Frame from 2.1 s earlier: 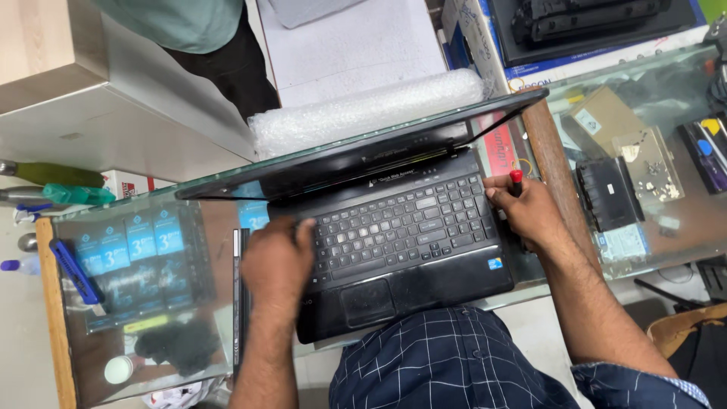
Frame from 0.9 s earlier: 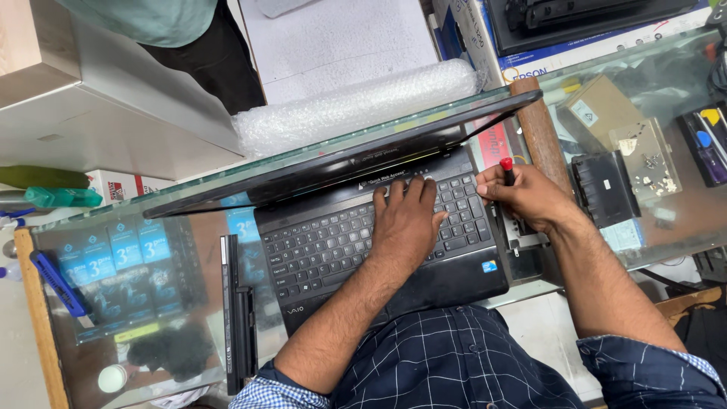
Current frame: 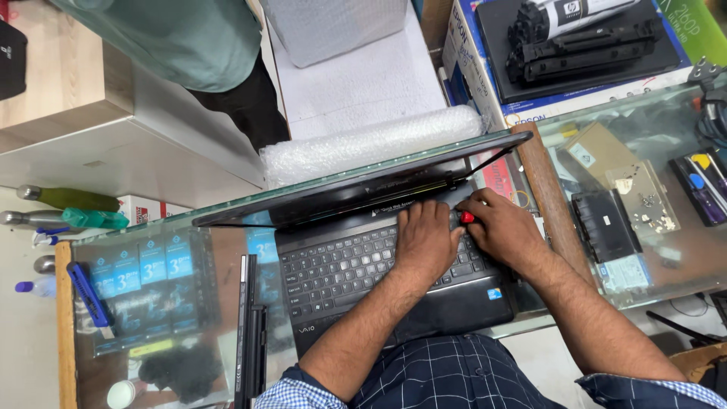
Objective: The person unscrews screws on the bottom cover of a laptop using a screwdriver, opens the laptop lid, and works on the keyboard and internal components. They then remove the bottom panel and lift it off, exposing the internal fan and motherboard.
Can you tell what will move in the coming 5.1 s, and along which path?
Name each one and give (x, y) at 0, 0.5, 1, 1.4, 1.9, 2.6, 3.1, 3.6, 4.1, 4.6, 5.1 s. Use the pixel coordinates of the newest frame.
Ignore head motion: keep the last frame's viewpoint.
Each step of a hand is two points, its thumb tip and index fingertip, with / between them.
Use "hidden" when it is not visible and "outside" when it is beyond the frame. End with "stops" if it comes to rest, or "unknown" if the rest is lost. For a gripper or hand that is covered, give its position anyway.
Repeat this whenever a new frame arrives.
black screwdriver with red cap: (470, 219) (462, 215) (461, 227) (455, 218) (458, 221) (450, 205) (455, 213) (502, 233) (463, 273) (450, 292) (428, 302)
left hand: (461, 233)/(445, 212) (452, 234)/(441, 213) (446, 242)/(441, 218) (453, 240)/(444, 219) (454, 238)/(443, 217) (452, 239)/(443, 212) (449, 235)/(439, 216) (475, 273)/(467, 243) (441, 290)/(438, 274) (423, 287)/(424, 282) (421, 284)/(427, 285)
right hand: (470, 226)/(462, 209) (463, 217)/(461, 205) (462, 231)/(455, 212) (455, 221)/(454, 209) (457, 226)/(450, 210) (454, 211)/(454, 199) (458, 218)/(456, 205) (518, 219)/(511, 210) (486, 265)/(477, 260) (464, 299)/(455, 288) (442, 317)/(435, 303)

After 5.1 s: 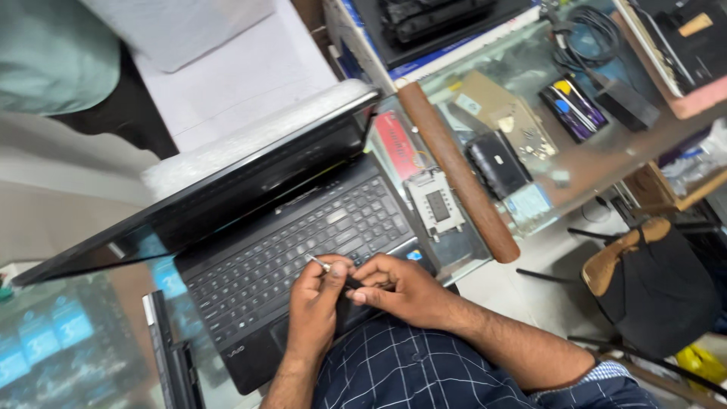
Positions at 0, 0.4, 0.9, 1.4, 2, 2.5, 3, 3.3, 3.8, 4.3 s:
black screwdriver with red cap: (350, 281) (338, 252) (408, 240) (429, 233) (443, 227) (445, 228) (446, 227) (443, 232) (499, 193) (438, 213)
thin metal pry tool: (574, 109) (574, 109) (574, 109) (569, 97) (573, 90) (574, 106) (558, 106) (568, 104) (570, 145) (473, 223)
left hand: (337, 265)/(346, 263) (347, 253)/(358, 245) (421, 240)/(417, 231) (445, 234)/(436, 226) (458, 228)/(449, 220) (459, 230)/(450, 222) (461, 229)/(451, 221) (458, 232)/(451, 225) (524, 181)/(507, 173) (461, 197)/(462, 200)
right hand: (365, 291)/(358, 279) (581, 154)/(578, 149) (625, 97)/(623, 90) (583, 99)/(583, 88) (588, 104)/(584, 95) (578, 115)/(588, 108) (571, 116)/(577, 116) (577, 111)/(583, 110) (585, 137)/(579, 147) (483, 216)/(473, 221)

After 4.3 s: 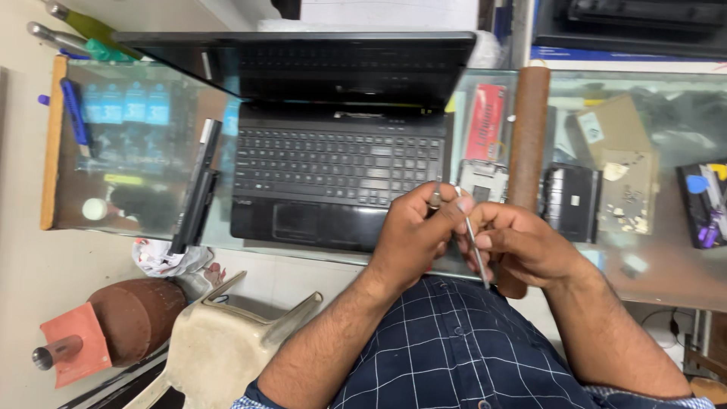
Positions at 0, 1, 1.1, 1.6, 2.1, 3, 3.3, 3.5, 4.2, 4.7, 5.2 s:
black screwdriver with red cap: (435, 203) (349, 174) (349, 175) (347, 181) (348, 181) (347, 179) (345, 177) (345, 176) (349, 171) (369, 153) (373, 144)
thin metal pry tool: (473, 239) (469, 148) (468, 145) (444, 156) (439, 153) (472, 126) (471, 126) (431, 150) (465, 129) (455, 129) (453, 141)
left hand: (464, 202)/(467, 208) (393, 182)/(409, 148) (395, 183)/(409, 149) (397, 184)/(410, 150) (396, 184)/(409, 151) (395, 179)/(406, 148) (403, 175)/(406, 144) (393, 173)/(405, 143) (406, 166)/(411, 134) (437, 150)/(427, 129) (443, 144)/(433, 130)
right hand: (483, 237)/(471, 235) (458, 143)/(456, 138) (455, 141)/(452, 135) (444, 156)/(433, 142) (442, 157)/(428, 139) (458, 122)/(455, 126) (458, 126)/(453, 126) (446, 172)/(427, 151) (466, 113)/(458, 120) (461, 107)/(451, 116) (467, 128)/(453, 135)

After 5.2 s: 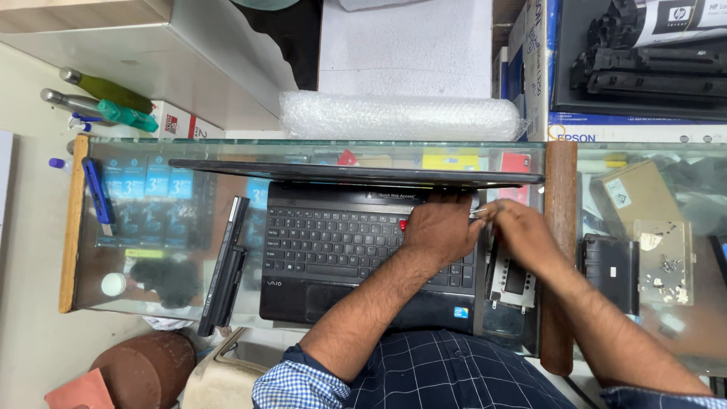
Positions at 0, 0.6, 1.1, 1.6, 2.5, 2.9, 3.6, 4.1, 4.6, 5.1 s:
black laptop keyboard: (370, 249) (370, 249) (370, 249) (370, 249) (373, 246) (376, 247) (383, 246) (369, 261) (372, 276) (399, 288)
black screwdriver with red cap: (407, 224) (393, 232) (375, 227) (364, 220) (326, 217) (294, 208) (247, 215) (236, 233) (215, 263) (214, 270)
thin metal pry tool: (483, 212) (488, 205) (494, 215) (486, 217) (483, 215) (486, 219) (491, 215) (502, 249) hidden hidden
left hand: (480, 227)/(467, 209) (477, 234)/(452, 199) (458, 231)/(432, 207) (424, 231)/(402, 212) (360, 222)/(349, 213) (307, 215)/(297, 203) (265, 219)/(263, 206) (254, 247)/(257, 238) (234, 277)/(237, 264) (231, 285)/(238, 272)
right hand: (500, 205)/(485, 210) (491, 214)/(476, 220) (472, 219)/(475, 222) (466, 220)/(471, 224) (468, 220)/(469, 227) (471, 219)/(468, 225) (475, 212)/(469, 217) (486, 246)/(483, 252) (502, 290)/(508, 285) (522, 310)/(524, 319)

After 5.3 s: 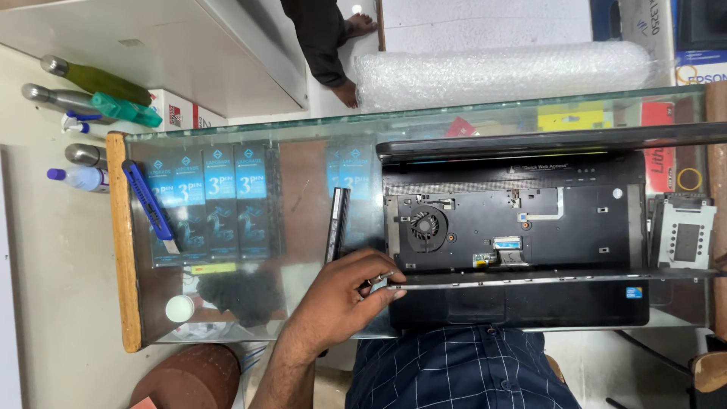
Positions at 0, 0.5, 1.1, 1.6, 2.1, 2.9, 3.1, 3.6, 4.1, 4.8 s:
black laptop keyboard: (548, 278) (550, 283) (533, 278) (519, 276) (514, 279) (520, 279) stops
thin metal pry tool: hidden hidden (589, 227) (520, 233) (507, 238) (521, 229) (540, 239) (542, 242) (542, 235) (521, 240)
left hand: (397, 294)/(399, 278) (390, 297)/(398, 282) (384, 303)/(397, 283) stops
right hand: (668, 282)/(665, 288) (672, 292)/(666, 285) (594, 242)/(568, 225) (527, 243)/(519, 223) (512, 249)/(512, 231) (523, 245)/(513, 230) (541, 254)/(521, 239) (540, 257)/(518, 242) (540, 251)/(520, 239) (521, 257)/(488, 246)

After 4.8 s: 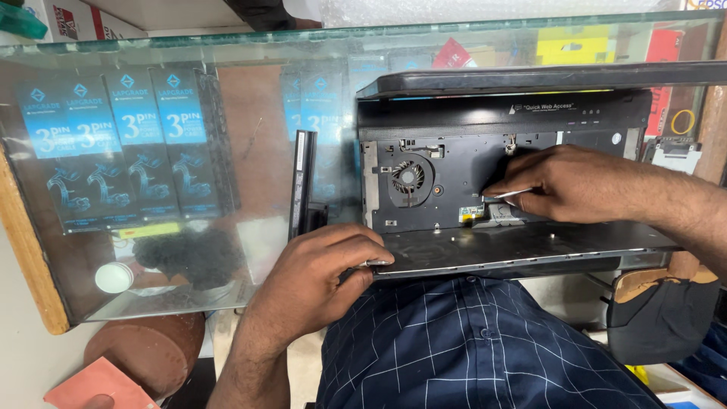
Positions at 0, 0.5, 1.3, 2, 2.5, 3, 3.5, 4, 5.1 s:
black VAIO laptop: (500, 173) (500, 173) (500, 173) (500, 173) (500, 173) (500, 173) (500, 173) (500, 173) (514, 180)
black laptop keyboard: (527, 249) (531, 257) (535, 259) (528, 258) (535, 275) (557, 246) (268, 399) (125, 278) (194, 251)
black screwdriver with red cap: (370, 264) (370, 266) (371, 280) (374, 279) (374, 284) (358, 284) outside (183, 398) (407, 296)
thin metal pry tool: (513, 193) (505, 202) (517, 198) (503, 176) (625, 222) (704, 199) (516, 307) (457, 326) (657, 242)
left hand: (372, 277)/(386, 257) (370, 280)/(385, 260) (367, 287)/(385, 274) (370, 286)/(386, 272) (366, 284)/(384, 271) (372, 282)/(383, 267) outside (173, 401)/(160, 387) (402, 304)/(397, 296)
right hand: (512, 212)/(477, 198) (511, 209)/(483, 204) (525, 214)/(510, 192) (495, 200)/(502, 177) (614, 260)/(611, 219) (665, 218)/(661, 195) (506, 299)/(494, 292) (452, 326)/(441, 311) (650, 252)/(664, 237)

